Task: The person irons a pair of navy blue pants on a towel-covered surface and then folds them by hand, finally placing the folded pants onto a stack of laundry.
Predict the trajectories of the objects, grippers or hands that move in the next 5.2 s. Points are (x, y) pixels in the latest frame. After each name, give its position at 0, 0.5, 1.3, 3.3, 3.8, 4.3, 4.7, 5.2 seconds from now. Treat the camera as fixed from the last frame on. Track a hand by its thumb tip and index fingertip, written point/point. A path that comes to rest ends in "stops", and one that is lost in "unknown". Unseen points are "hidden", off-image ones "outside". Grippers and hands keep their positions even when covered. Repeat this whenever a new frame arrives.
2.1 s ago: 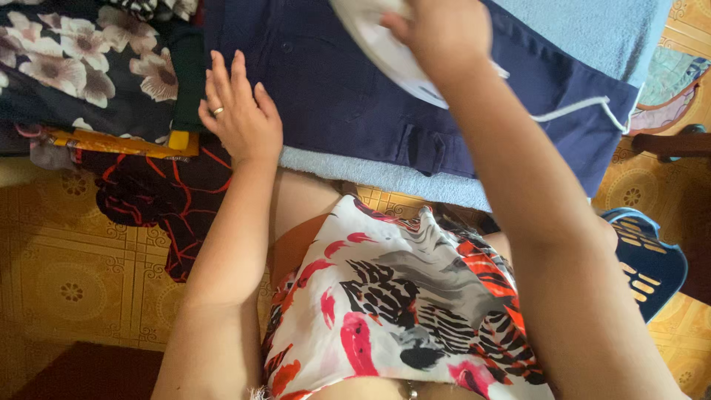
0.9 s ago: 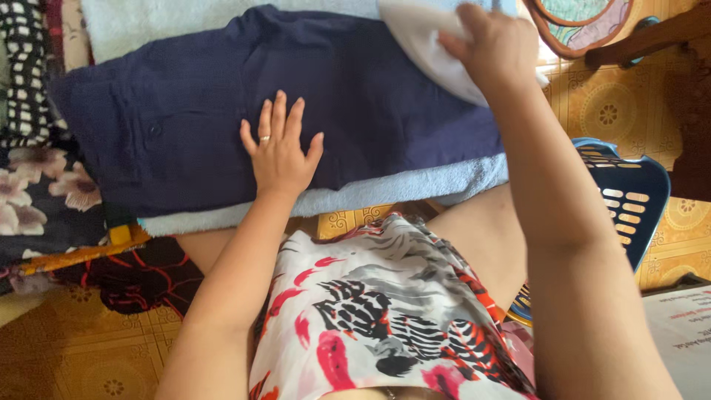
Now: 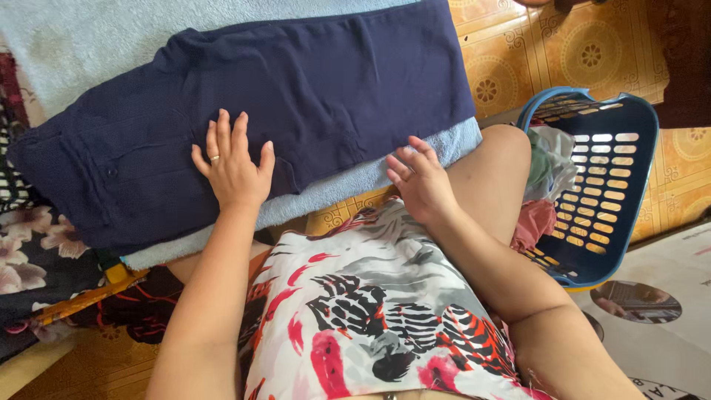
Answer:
navy blue pants: (261, 117) (261, 117) (279, 78) (256, 114) (256, 117) (256, 124) (247, 128) (253, 124)
white clothes iron: hidden hidden outside hidden (348, 134) (396, 126) (310, 131) (402, 85)
left hand: (268, 146)/(243, 117) (351, 191)/(347, 185) (224, 125)/(240, 105) (206, 174)/(186, 172) (213, 176)/(198, 180) stops
right hand: (408, 152)/(409, 140) (421, 116)/(435, 95) (498, 59)/(533, 28) unknown

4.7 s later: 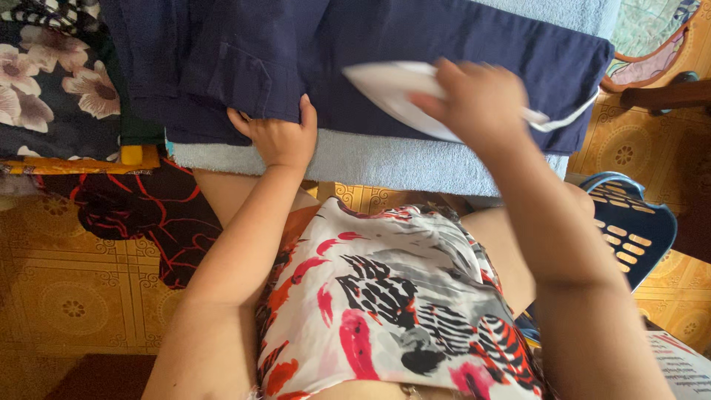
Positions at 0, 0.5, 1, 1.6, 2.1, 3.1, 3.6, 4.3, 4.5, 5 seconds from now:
navy blue pants: (328, 64) (337, 64) (334, 66) (339, 62) (333, 82) (359, 32) (350, 29) (349, 40) (356, 35) (357, 34)
white clothes iron: (417, 96) (516, 93) (391, 39) (532, 97) (374, 38) (532, 84) (505, 37) (569, 93) (512, 96) (547, 40)
left hand: (306, 98)/(288, 94) (306, 97)/(286, 91) (305, 98)/(284, 87) (307, 96)/(286, 87) (306, 94)/(280, 80) (409, 108)/(408, 68) (410, 110)/(410, 69) (412, 111)/(411, 70) (414, 109)/(408, 66) (419, 111)/(414, 69)
right hand: (414, 100)/(444, 81) (522, 87)/(554, 79) (390, 27)/(426, 15) (544, 97)/(572, 85) (361, 19)/(397, 5) (534, 73)/(565, 71) (499, 28)/(534, 14) (565, 97)/(591, 78) (499, 116)/(520, 97) unknown

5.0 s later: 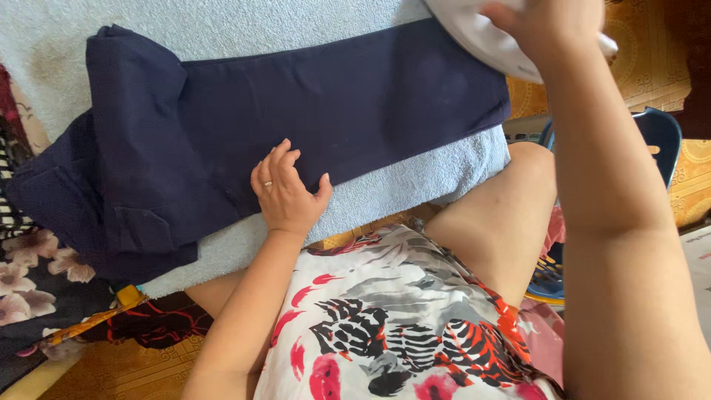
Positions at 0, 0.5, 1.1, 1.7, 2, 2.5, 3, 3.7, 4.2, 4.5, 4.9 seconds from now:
navy blue pants: (256, 128) (254, 130) (254, 130) (265, 140) (309, 133) (330, 151) (278, 154) (278, 168) (266, 151) stops
white clothes iron: (397, 77) (405, 9) stops
left hand: (323, 176)/(295, 152) (336, 184)/(302, 151) (320, 182)/(312, 147) (351, 184)/(346, 153) (318, 216)/(290, 177) (291, 240)/(286, 222) (99, 221)/(160, 167) (170, 180)/(147, 179) (174, 189)/(126, 178) (278, 151)/(248, 123) (284, 154)/(252, 124)

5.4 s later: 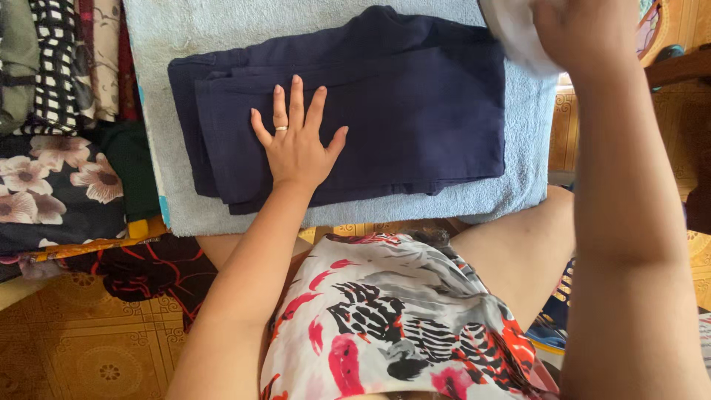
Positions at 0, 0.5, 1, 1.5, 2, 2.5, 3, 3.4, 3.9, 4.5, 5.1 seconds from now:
navy blue pants: (344, 113) (344, 113) (344, 113) (344, 113) (344, 113) (344, 113) (344, 113) (344, 113) (344, 113) (344, 113) (434, 140)
white clothes iron: (528, 30) (404, 86) (478, 110) (452, 101) (383, 132) (466, 173) (339, 158) (417, 121) (558, 70) (517, 29) (517, 29)
left hand: (344, 129)/(321, 90) (340, 131)/(310, 88) (338, 130)/(311, 89) (312, 127)/(300, 92) (297, 129)/(284, 94) (297, 127)/(284, 93) (266, 164)/(237, 138) (266, 168)/(239, 138) (264, 168)/(237, 136) (263, 170)/(238, 137) (295, 189)/(279, 165)
right hand: (549, 21)/outside (401, 79)/(408, 43) (480, 107)/(487, 76) (458, 97)/(456, 62) (379, 131)/(370, 101) (477, 161)/(474, 130) (355, 146)/(345, 116) (435, 95)/(442, 62) (573, 43)/(589, 18) (506, 73)/(524, 36) (591, 158)/(615, 63)

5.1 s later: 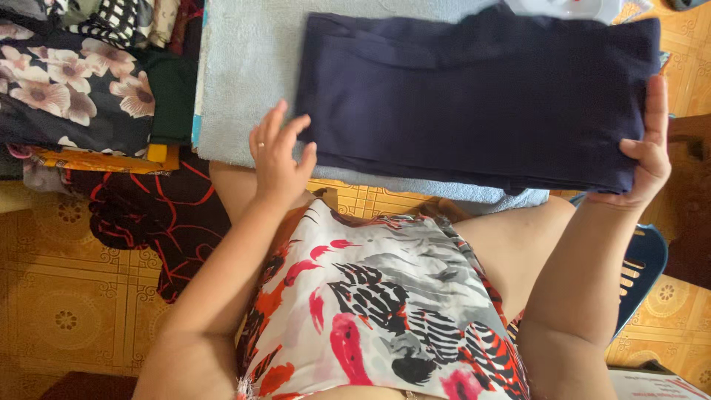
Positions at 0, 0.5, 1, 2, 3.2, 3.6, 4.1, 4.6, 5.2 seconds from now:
navy blue pants: (472, 102) (395, 83) (389, 87) (389, 93) (399, 91) (392, 91) (398, 89) stops
left hand: (311, 144)/(302, 115) (329, 87)/(338, 82) (362, 113)/(357, 74) (388, 121)/(382, 71) (356, 106)/(318, 65) (356, 108)/(321, 69) (362, 111)/(352, 65) (406, 78)/(404, 74) (399, 88)/(401, 81)
right hand: (606, 154)/(645, 69) (408, 156)/(402, 121) (410, 153)/(421, 115) (442, 74)/(472, 40) (397, 132)/(411, 89) (428, 90)/(463, 45) (420, 119)/(424, 99) (406, 106)/(416, 94) (407, 98)/(414, 100)

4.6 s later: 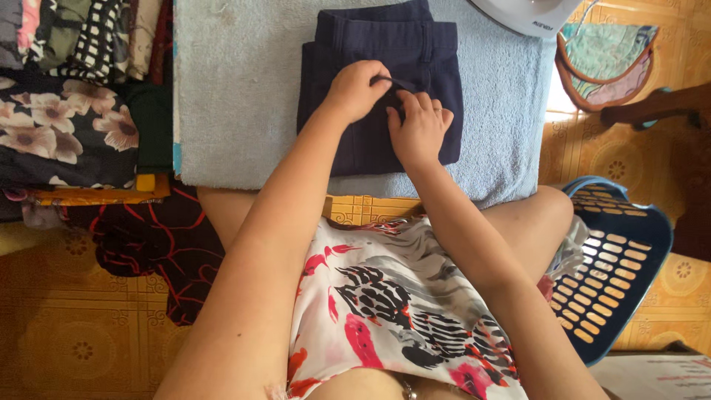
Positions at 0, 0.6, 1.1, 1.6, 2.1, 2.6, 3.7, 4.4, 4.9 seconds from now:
navy blue pants: (380, 89) (382, 94) (382, 90) (383, 90) (382, 87) (382, 87) (382, 86) (391, 97) (311, 118)
left hand: (388, 82)/(386, 79) (382, 93)/(384, 85) (387, 94)/(387, 86) (388, 90)/(393, 86) (387, 97)/(386, 90) (384, 107)/(387, 91) (391, 96)/(391, 84) (350, 112)/(300, 81) (269, 162)/(254, 111)
right hand: (391, 110)/(399, 96) (390, 102)/(397, 102) (397, 97)/(404, 99) (398, 98)/(403, 99) (397, 103)/(402, 99) (398, 100)/(405, 98) (399, 99)/(405, 98) (431, 126)/(459, 85) (383, 134)/(381, 68)

